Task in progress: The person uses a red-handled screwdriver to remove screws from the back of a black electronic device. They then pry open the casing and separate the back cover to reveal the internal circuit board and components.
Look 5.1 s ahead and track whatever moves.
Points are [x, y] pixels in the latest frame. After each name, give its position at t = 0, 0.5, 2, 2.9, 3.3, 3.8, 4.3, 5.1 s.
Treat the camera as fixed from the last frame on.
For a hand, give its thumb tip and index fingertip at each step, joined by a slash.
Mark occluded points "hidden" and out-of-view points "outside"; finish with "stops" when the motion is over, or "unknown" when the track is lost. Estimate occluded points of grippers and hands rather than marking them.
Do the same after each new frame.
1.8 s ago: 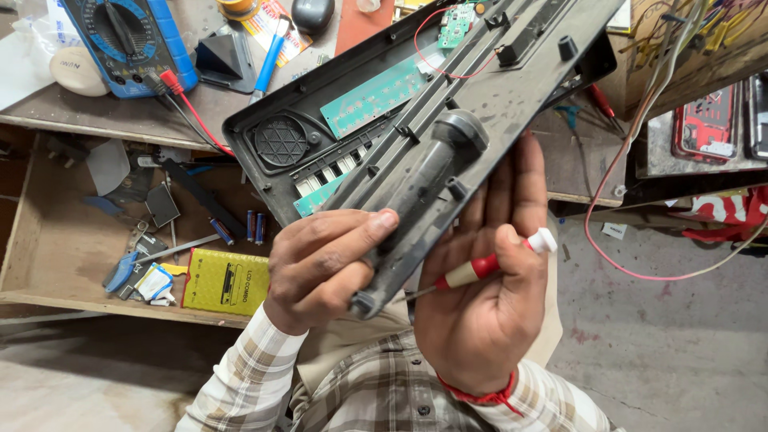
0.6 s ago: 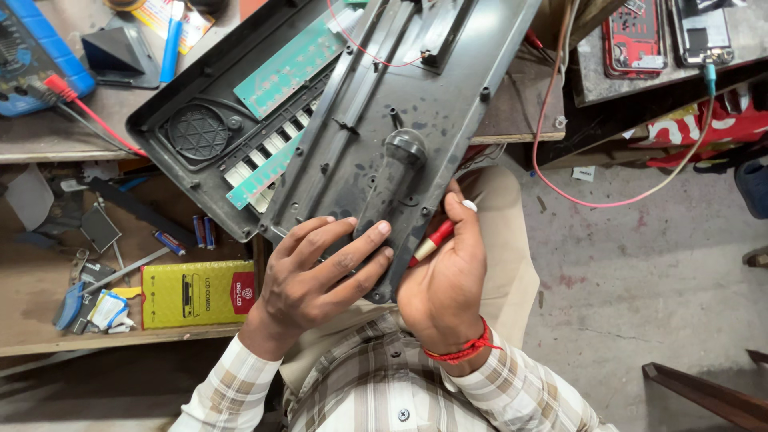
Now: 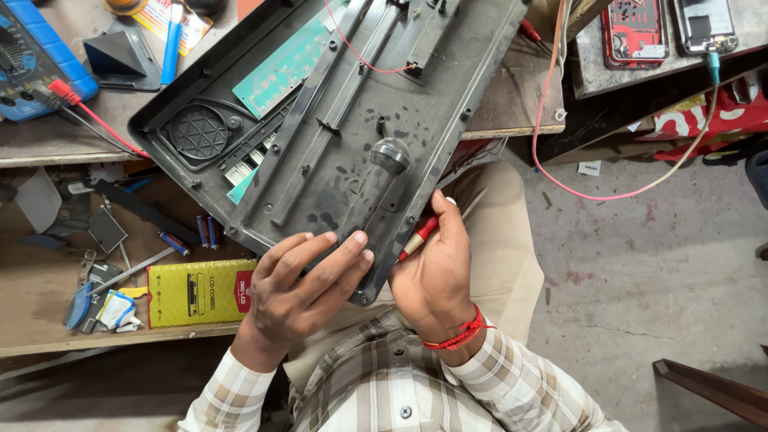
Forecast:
black plastic back cover: [402, 84] [397, 89] [403, 94] [402, 83] [400, 87] [388, 93] [380, 98] [356, 120]
red-handled screwdriver: [422, 235] [422, 244] [416, 249] [425, 238] [444, 219] [441, 212] [437, 213] [512, 126]
left hand: [359, 264]/[370, 254] [355, 262]/[365, 250] [356, 257]/[403, 223] [364, 265]/[404, 238] [361, 279]/[394, 254] [330, 285]/[353, 270] [316, 277]/[329, 275] [253, 284]/[232, 280]
right hand: [441, 193]/[410, 176] [433, 199]/[408, 186] [424, 212]/[412, 207] [436, 200]/[411, 186] [458, 174]/[436, 161] [456, 166]/[429, 145] [449, 173]/[422, 156] [541, 78]/[521, 41]

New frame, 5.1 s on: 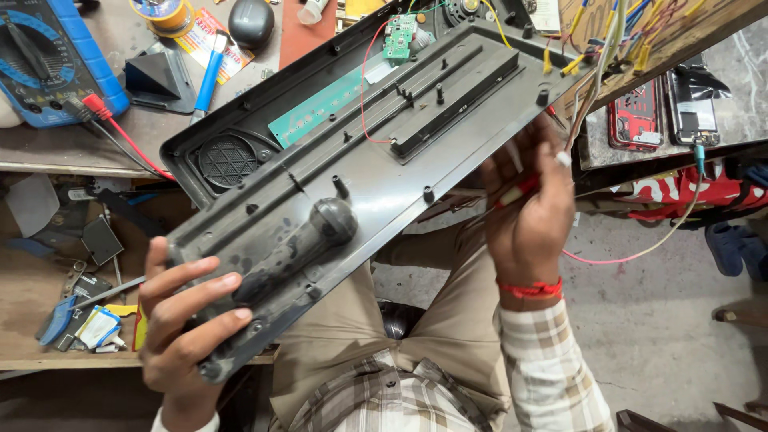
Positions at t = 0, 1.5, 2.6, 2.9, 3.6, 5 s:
black plastic back cover: [384, 168] [368, 221] [367, 216] [370, 218] [362, 219] [352, 222]
red-handled screwdriver: [523, 187] [571, 230] [588, 216] [625, 215] [658, 175] [590, 182]
left hand: [264, 321]/[244, 316] [226, 289]/[193, 284] [213, 290]/[190, 284] [219, 293]/[197, 281] [214, 290]/[193, 278] [213, 299]/[186, 283]
right hand: [555, 150]/[539, 113] [586, 195]/[580, 191] [609, 191]/[577, 185] [677, 203]/[630, 190] [653, 173]/[655, 176] [560, 178]/[577, 173]

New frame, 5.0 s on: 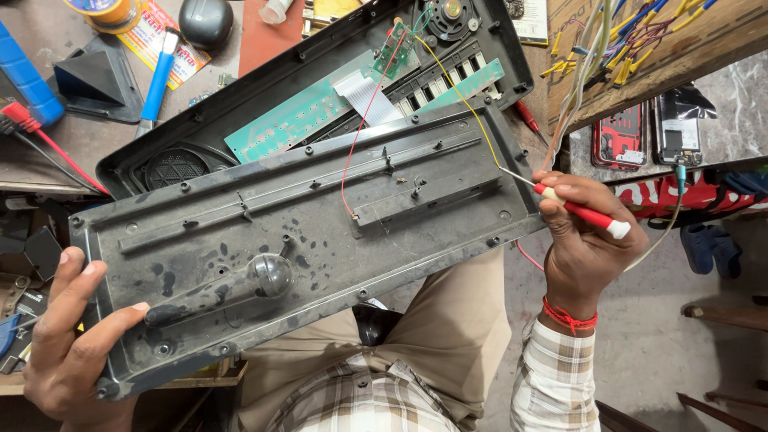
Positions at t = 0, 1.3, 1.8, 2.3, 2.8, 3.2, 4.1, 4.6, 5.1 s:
red-handled screwdriver: [570, 205] [571, 198] [567, 204] [556, 212] [528, 225] [521, 226] [536, 218] [544, 218] [549, 217]
left hand: [170, 322]/[139, 304] [185, 314]/[151, 306] [182, 310]/[148, 305] [181, 314]/[145, 303] [171, 305]/[143, 299] stops
right hand: [540, 200]/[557, 195] [545, 192]/[566, 182] [538, 196]/[561, 187] [528, 198]/[547, 197] [506, 204]/[519, 197] [508, 216]/[507, 203] [524, 201]/[528, 195] [520, 198]/[535, 197] [521, 195]/[543, 191]

